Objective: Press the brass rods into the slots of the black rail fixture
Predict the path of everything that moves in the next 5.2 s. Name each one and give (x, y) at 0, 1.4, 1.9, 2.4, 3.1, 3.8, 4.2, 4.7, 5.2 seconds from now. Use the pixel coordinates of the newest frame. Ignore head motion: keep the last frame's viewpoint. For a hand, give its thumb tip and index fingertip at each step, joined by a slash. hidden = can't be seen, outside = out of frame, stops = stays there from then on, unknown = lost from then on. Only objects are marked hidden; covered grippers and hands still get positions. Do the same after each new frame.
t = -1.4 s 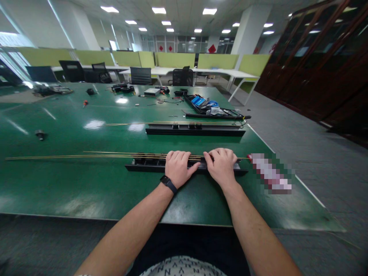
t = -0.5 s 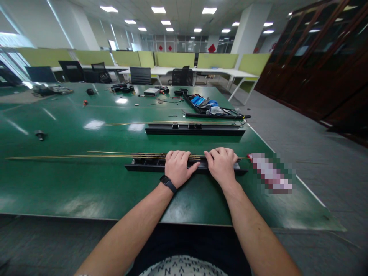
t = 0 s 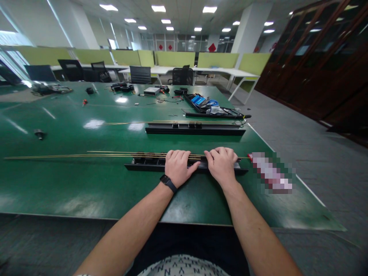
long thin brass rod: (198, 156) (203, 155) (205, 155) (206, 156) (209, 156) (215, 156) (219, 156) stops

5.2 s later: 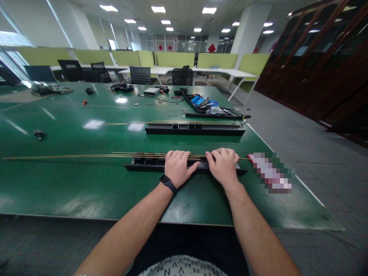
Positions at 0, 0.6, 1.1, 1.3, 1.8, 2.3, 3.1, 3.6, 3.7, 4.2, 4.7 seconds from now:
long thin brass rod: (220, 157) (224, 157) (227, 157) (227, 157) (228, 158) (229, 157) (230, 158) (234, 159) (234, 158) (237, 159) (237, 159)

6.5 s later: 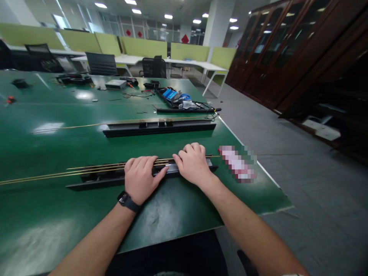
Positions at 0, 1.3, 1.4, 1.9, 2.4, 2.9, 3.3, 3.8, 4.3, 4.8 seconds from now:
long thin brass rod: (206, 156) (207, 153) (208, 153) (201, 150) (197, 146) (199, 146) (200, 146) (201, 145) stops
left hand: (166, 168)/(157, 159) (164, 169)/(161, 156) (165, 168)/(161, 158) (165, 161)/(158, 155) (164, 156)/(157, 149) stops
right hand: (174, 155)/(179, 158) (178, 154)/(181, 157) (177, 153)/(180, 157) (174, 151)/(179, 155) (172, 146)/(177, 151) (178, 146)/(183, 150) (177, 146)/(180, 150) (177, 146)/(181, 150) (180, 145)/(184, 150) (182, 145)/(186, 149)

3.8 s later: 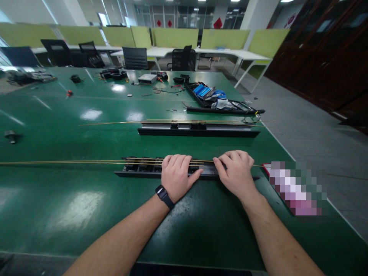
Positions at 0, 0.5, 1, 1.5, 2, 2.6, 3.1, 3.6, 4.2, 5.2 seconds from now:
right hand: (215, 159)/(218, 163) (219, 159)/(222, 163) (222, 158)/(225, 162) (223, 159)/(226, 163) (219, 160)/(223, 164) (221, 159)/(223, 163) (218, 160)/(221, 164) stops

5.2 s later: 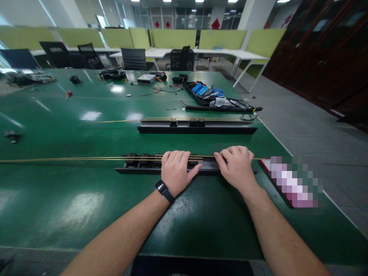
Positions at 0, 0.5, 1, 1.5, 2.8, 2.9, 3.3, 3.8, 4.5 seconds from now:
right hand: (215, 155)/(220, 159) (218, 154)/(221, 159) (218, 154)/(224, 160) (218, 155)/(226, 162) stops

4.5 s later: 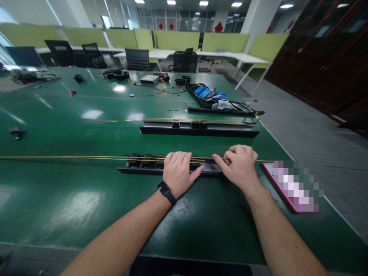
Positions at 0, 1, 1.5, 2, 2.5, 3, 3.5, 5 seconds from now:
left hand: (203, 166)/(194, 156) (202, 166)/(193, 156) (201, 166)/(192, 155) (201, 167)/(191, 154) (187, 157)/(176, 145) (177, 151)/(165, 145) (177, 152)/(165, 146) (165, 146)/(156, 148)
right hand: (215, 156)/(227, 165) (210, 159)/(219, 163) (209, 159)/(218, 162) (210, 159)/(217, 162) (209, 159)/(217, 162) (210, 159)/(217, 161) (211, 161)/(216, 160) (208, 160)/(208, 161)

